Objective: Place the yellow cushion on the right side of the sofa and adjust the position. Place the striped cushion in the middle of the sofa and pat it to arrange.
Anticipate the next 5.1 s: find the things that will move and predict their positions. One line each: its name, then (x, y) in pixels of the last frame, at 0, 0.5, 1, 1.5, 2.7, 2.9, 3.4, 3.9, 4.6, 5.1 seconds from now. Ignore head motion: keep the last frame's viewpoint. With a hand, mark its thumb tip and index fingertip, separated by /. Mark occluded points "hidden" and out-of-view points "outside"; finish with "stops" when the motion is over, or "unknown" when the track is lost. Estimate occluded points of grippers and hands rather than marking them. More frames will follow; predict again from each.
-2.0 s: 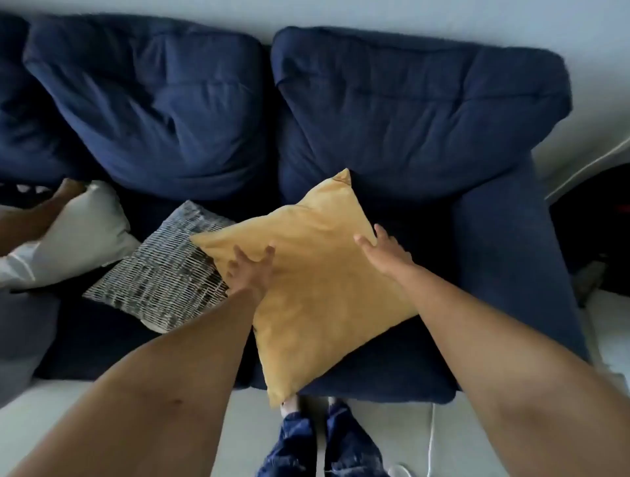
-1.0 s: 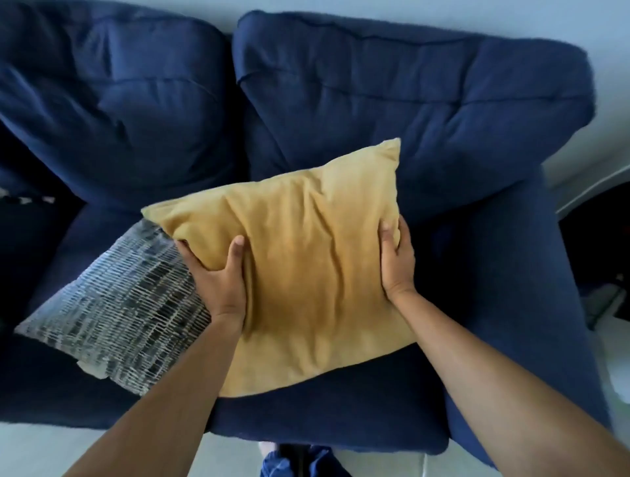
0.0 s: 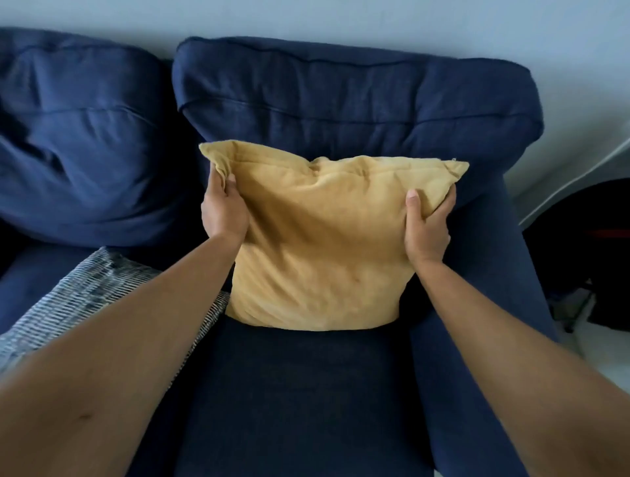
yellow cushion: (325, 241) (323, 243) (343, 254) stops
black and white striped cushion: (93, 310) (93, 310) (93, 310) (64, 360) (1, 223) (2, 220) (3, 210) outside outside outside
left hand: (226, 175)/(217, 160) (208, 195)/(183, 173) (114, 257)/(125, 245) (46, 289)/(39, 273) outside outside outside outside outside (21, 207)/(15, 177)
right hand: (413, 190)/(449, 184) (409, 196)/(445, 185) (226, 237)/(224, 227) (142, 309)/(192, 311) (76, 235)/(112, 202) (99, 199)/(145, 189) (118, 171)/(148, 174) (119, 166)/(127, 168) (16, 188)/(4, 154) (39, 200)/(29, 167)

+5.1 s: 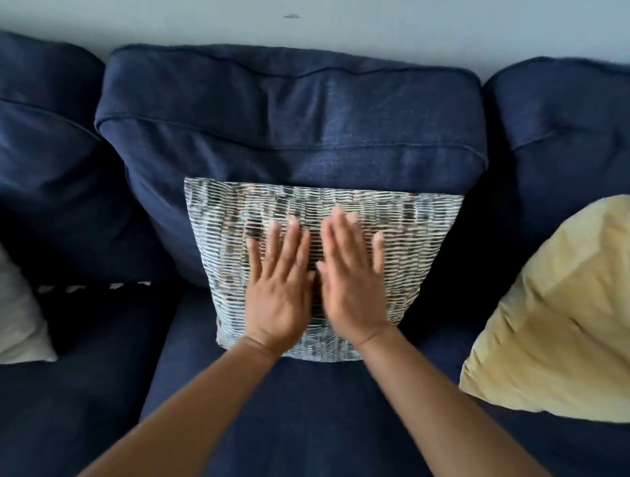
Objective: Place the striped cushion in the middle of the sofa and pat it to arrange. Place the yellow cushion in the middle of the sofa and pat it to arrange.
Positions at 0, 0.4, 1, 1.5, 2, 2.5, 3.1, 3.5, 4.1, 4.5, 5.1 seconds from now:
left hand: (309, 265)/(300, 226) (274, 259)/(249, 223) (269, 242)/(244, 198) (256, 203)/(241, 167) (295, 261)/(285, 225) (301, 282)/(284, 244) (229, 209)/(169, 203) (186, 211)/(141, 187) (242, 212)/(229, 181) (338, 256)/(336, 228) outside/(598, 217)
right hand: (326, 256)/(335, 216) (370, 262)/(397, 230) (404, 229)/(441, 204) (391, 216)/(407, 181) (340, 261)/(343, 226) (320, 291)/(333, 257) (406, 230)/(458, 221) (430, 232)/(458, 212) (398, 227)/(410, 194) (492, 279)/(494, 255) outside

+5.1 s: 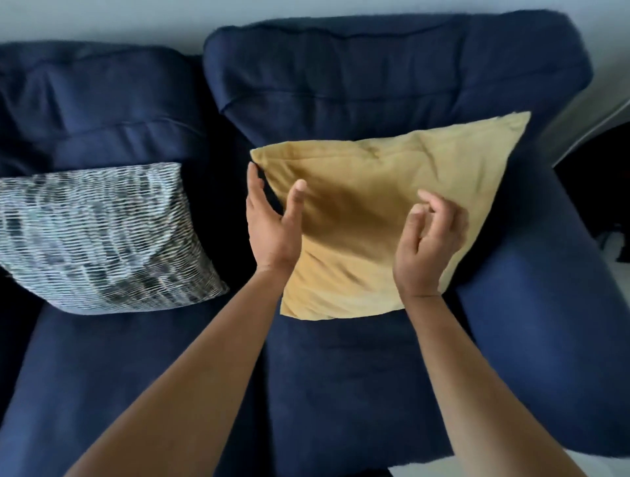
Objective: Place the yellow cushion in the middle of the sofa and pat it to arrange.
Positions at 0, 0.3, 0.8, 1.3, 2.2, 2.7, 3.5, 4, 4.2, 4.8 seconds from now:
yellow cushion: (374, 221) (386, 223) (387, 217) (380, 195) (365, 201) (366, 195) (364, 192) (362, 192) (364, 195) (368, 199)
left hand: (300, 181)/(252, 163) (334, 164)/(262, 165) (331, 155)/(287, 158) (302, 124)/(264, 129) (353, 171)/(342, 137) (335, 148)/(322, 114) (347, 188)/(331, 156) (334, 184)/(321, 152) (341, 184)/(322, 151) (273, 128)/(236, 96)
right hand: (423, 209)/(425, 196) (474, 161)/(521, 150) (475, 150)/(485, 156) (500, 131)/(497, 143) (393, 182)/(390, 150) (359, 192)/(361, 153) (431, 152)/(450, 123) (406, 206)/(422, 172) (461, 188)/(493, 165) (478, 133)/(510, 104)

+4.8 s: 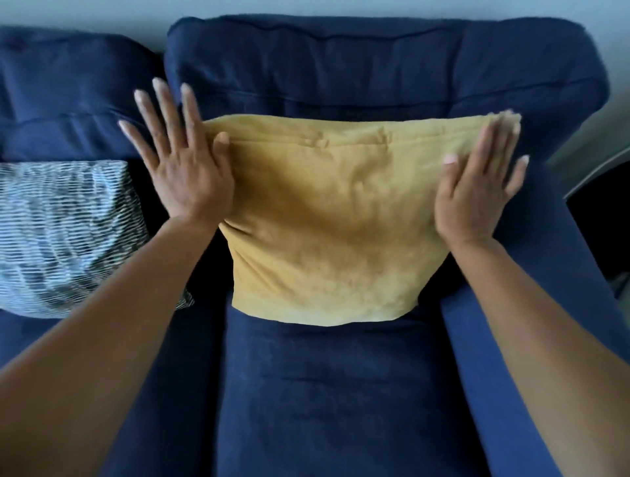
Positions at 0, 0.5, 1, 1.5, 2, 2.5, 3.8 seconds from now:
yellow cushion: (335, 218) (337, 219) (339, 223) (336, 219) (337, 221) (333, 222) (342, 229)
left hand: (217, 130)/(177, 92) (296, 167)/(278, 127) (211, 132)/(146, 138) (195, 101)/(199, 131) (163, 92)/(188, 130) (148, 92)/(193, 145) (334, 223)/(330, 170)
right hand: (458, 152)/(498, 121) (418, 160)/(446, 123) (463, 148)/(523, 142) (492, 121)/(489, 141) (502, 122)/(491, 137) (496, 113)/(485, 131) (356, 208)/(366, 160)

